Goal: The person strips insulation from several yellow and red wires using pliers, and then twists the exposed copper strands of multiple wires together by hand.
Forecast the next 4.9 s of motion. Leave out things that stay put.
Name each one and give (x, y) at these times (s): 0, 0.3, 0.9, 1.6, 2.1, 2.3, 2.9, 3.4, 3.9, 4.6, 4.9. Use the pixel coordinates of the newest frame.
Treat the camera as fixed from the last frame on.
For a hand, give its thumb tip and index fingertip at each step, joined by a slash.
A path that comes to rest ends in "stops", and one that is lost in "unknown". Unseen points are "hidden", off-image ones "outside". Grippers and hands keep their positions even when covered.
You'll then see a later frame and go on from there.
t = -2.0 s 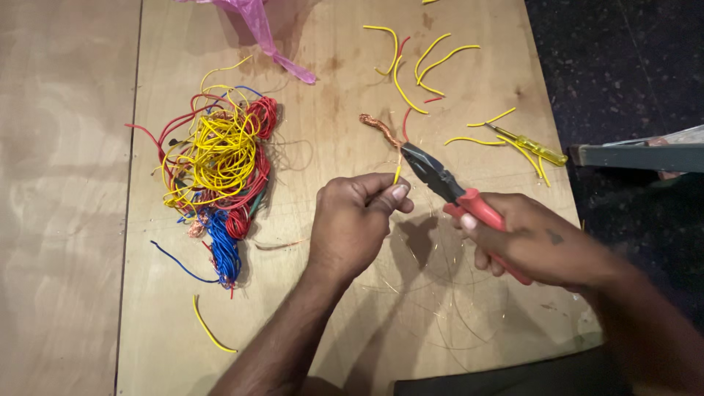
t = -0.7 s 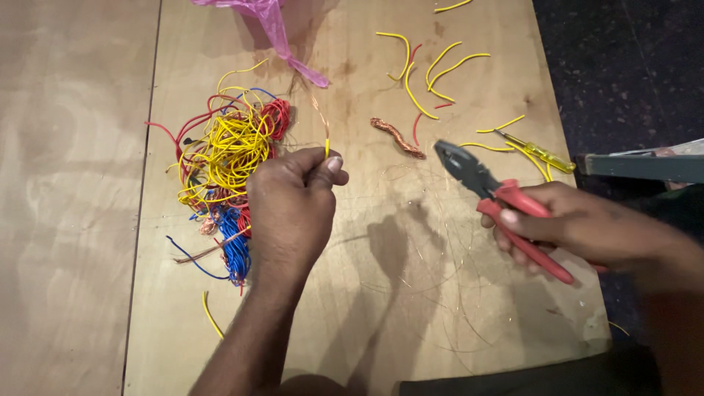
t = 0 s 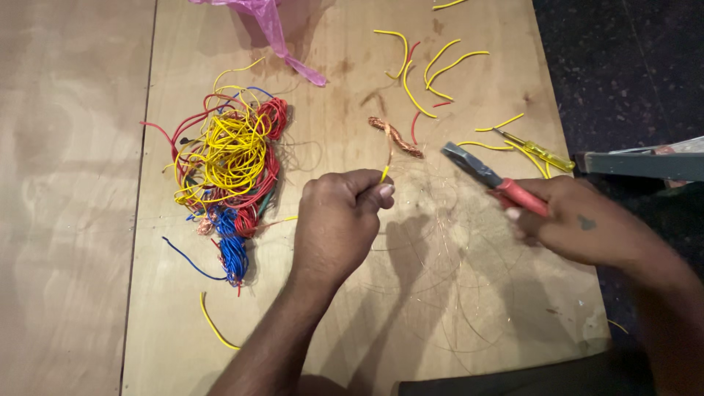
red-handled pliers: (506, 189) (471, 189) (468, 196) (620, 113) (506, 198) (510, 212) (505, 180) (474, 196) (471, 198) (680, 105) (566, 175)
yellow wire with stripped copper ends: (343, 205) (355, 207) (359, 211) (302, 217) (298, 199) (303, 199) (354, 210) (356, 210) (358, 213) (320, 217) (289, 210)
left hand: (385, 185)/(387, 186) (404, 188)/(409, 188) (407, 189)/(413, 191) (348, 187)/(348, 197) (339, 164)/(339, 167) (341, 168)/(342, 172) (397, 194)/(397, 196) (402, 195)/(402, 197) (405, 195)/(406, 198) (372, 193)/(373, 201) (337, 169)/(338, 170)
right hand: (521, 231)/(510, 215) (474, 215)/(462, 215) (463, 215)/(453, 213) (599, 123)/(581, 137) (511, 220)/(505, 226) (512, 232)/(534, 241) (505, 212)/(506, 205) (473, 225)/(464, 204) (464, 220)/(470, 210) (656, 103)/(632, 123) (562, 195)/(548, 212)

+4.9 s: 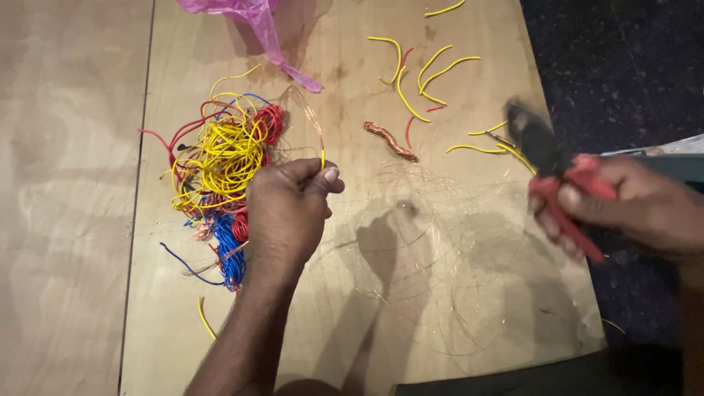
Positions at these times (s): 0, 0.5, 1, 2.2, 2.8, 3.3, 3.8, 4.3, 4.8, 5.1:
red-handled pliers: (559, 176) (517, 203) (527, 188) (465, 200) (528, 152) (602, 120) (492, 210) (525, 198) (492, 193) (471, 202)
yellow wire with stripped copper ends: (287, 213) (302, 208) (332, 210) (353, 214) (363, 223) (281, 207) (283, 203) (300, 199) (353, 211) (354, 213)
left hand: (334, 173)/(335, 173) (344, 173)/(345, 177) (376, 189)/(377, 191) (398, 196)/(400, 197) (412, 209)/(412, 211) (324, 169)/(327, 176) (326, 164)/(328, 169) (341, 165)/(339, 166) (398, 195)/(399, 195) (399, 197)/(400, 197)
right hand: (555, 196)/(541, 213) (519, 219)/(549, 232) (575, 220)/(546, 188) (464, 228)/(449, 210) (518, 166)/(506, 164) (586, 133)/(571, 137) (494, 228)/(507, 241) (576, 226)/(543, 211) (495, 227)/(488, 215) (472, 229)/(465, 223)

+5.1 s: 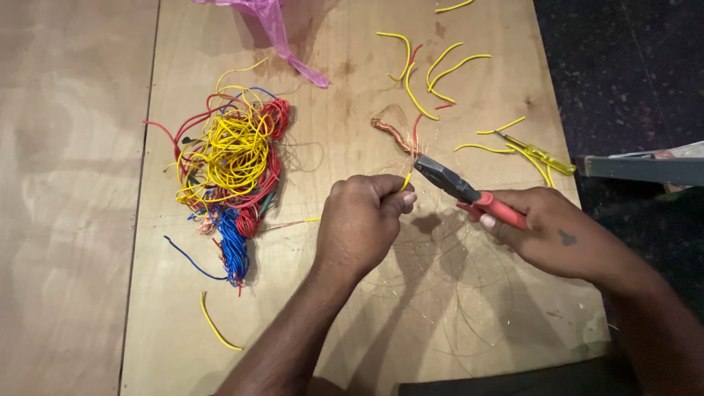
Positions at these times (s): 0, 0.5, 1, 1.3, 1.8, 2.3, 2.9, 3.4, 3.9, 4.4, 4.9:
red-handled pliers: (480, 200) (475, 199) (472, 200) (472, 202) (471, 203) (472, 203) (584, 133) (607, 115) (503, 206) (502, 206) (521, 192)
yellow wire with stripped copper ends: (362, 209) (362, 210) (362, 211) (361, 211) (361, 213) (360, 213) (377, 228) (290, 204) (234, 183) (267, 182) (296, 187)
left hand: (408, 194)/(408, 194) (408, 194)/(407, 198) (409, 194)/(408, 198) (408, 194)/(409, 195) (407, 196)/(408, 195) (407, 195)/(408, 199) (430, 217)/(433, 217) (333, 171)/(334, 177) (271, 132)/(272, 143) (311, 137)/(313, 143) (341, 150)/(341, 153)
right hand: (480, 227)/(473, 221) (469, 225)/(463, 207) (467, 231)/(456, 209) (463, 227)/(456, 209) (465, 228)/(457, 211) (470, 233)/(454, 209) (567, 145)/(559, 147) (588, 128)/(573, 127) (502, 228)/(490, 229) (511, 228)/(501, 216) (562, 236)/(538, 192)

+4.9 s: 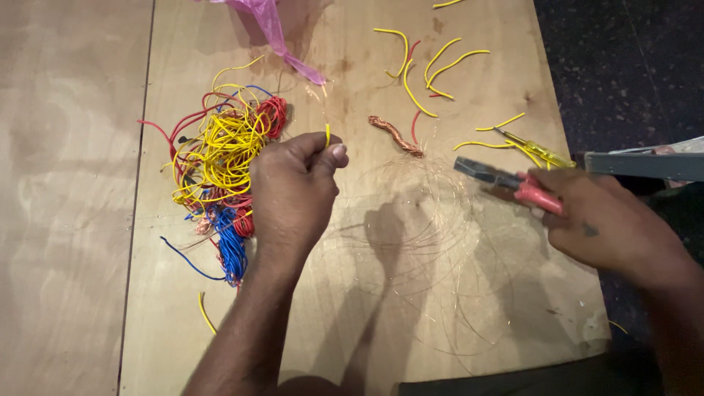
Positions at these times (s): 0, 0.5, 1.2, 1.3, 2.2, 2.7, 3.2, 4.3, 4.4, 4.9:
red-handled pliers: (521, 189) (499, 185) (491, 196) (488, 198) (544, 152) (660, 127) (527, 193) (511, 219) (526, 212) (593, 230)
yellow wire with stripped copper ends: (293, 187) (359, 203) (366, 205) (365, 208) (361, 216) (293, 245) (252, 206) (315, 262) (318, 268) (323, 269)
left hand: (338, 149)/(338, 152) (408, 187)/(409, 184) (417, 190)/(417, 190) (414, 194)/(413, 195) (410, 216)/(411, 216) (339, 271)/(334, 269) (296, 191)/(294, 200) (359, 247)/(354, 242) (365, 251)/(358, 245) (372, 259)/(370, 250)
right hand: (562, 235)/(538, 189) (497, 215)/(491, 195) (479, 212)/(496, 221) (481, 217)/(491, 219) (537, 172)/(536, 168) (630, 143)/(624, 133) (518, 224)/(515, 210) (533, 260)/(525, 215) (546, 254)/(545, 206) (560, 264)/(559, 240)

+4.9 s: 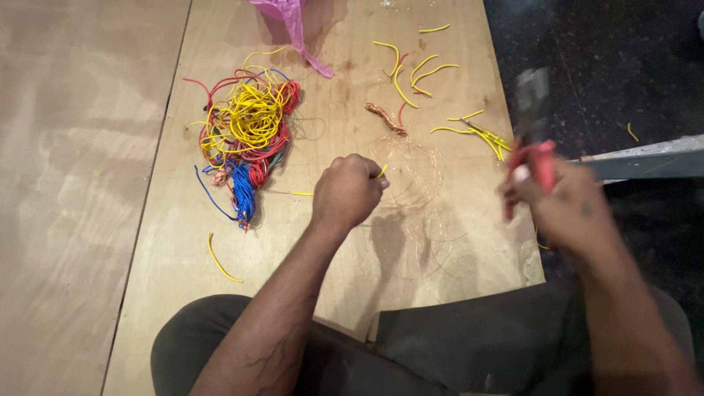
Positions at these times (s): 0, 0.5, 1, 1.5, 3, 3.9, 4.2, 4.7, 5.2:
red-handled pliers: (531, 154) (456, 199) (455, 201) (455, 192) (451, 197) (446, 196) (455, 190) (544, 150) (588, 140)
yellow wire with stripped copper ends: (343, 191) (364, 193) (363, 190) (363, 184) (364, 189) (366, 187) (368, 184) (348, 199) (299, 191)
left hand: (382, 184)/(380, 181) (406, 188)/(401, 189) (404, 185)/(400, 186) (401, 181)/(398, 178) (400, 182)/(397, 181) (403, 179)/(400, 179) (406, 175)/(404, 177) (389, 198)/(380, 191) (333, 195)/(325, 196)
right hand: (512, 177)/(511, 167) (458, 220)/(456, 216) (458, 221)/(452, 205) (454, 210)/(450, 195) (450, 209)/(447, 203) (446, 209)/(441, 200) (453, 207)/(450, 202) (528, 152)/(522, 164) (568, 141)/(559, 145)

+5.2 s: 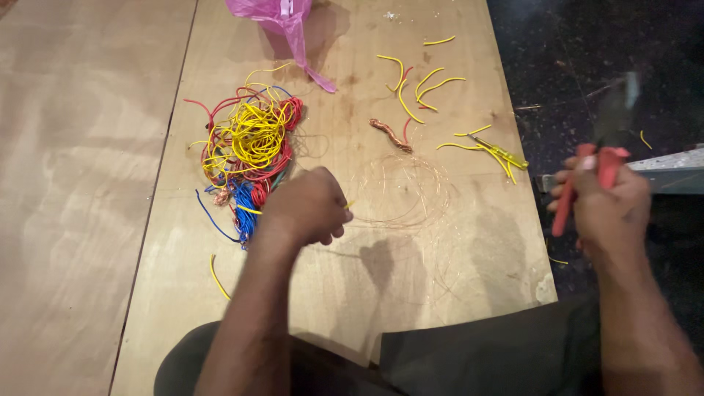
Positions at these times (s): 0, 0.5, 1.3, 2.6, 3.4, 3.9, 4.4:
red-handled pliers: (601, 157) (479, 199) (469, 222) (473, 219) (482, 201) (427, 219) (423, 224)
yellow wire with stripped copper ends: (297, 215) (220, 205) (216, 114) (335, 174) (336, 175) (338, 183) (343, 189)
left hand: (333, 218)/(324, 218) (281, 164)/(257, 176) (231, 87)/(241, 77) (381, 169)/(378, 168) (380, 166)/(379, 167) (382, 172)/(382, 178) (386, 182)/(384, 188)
right hand: (579, 158)/(569, 162) (475, 212)/(484, 213) (481, 243)/(488, 242) (485, 243)/(478, 226) (476, 218)/(463, 214) (436, 232)/(411, 236) (431, 234)/(409, 242)

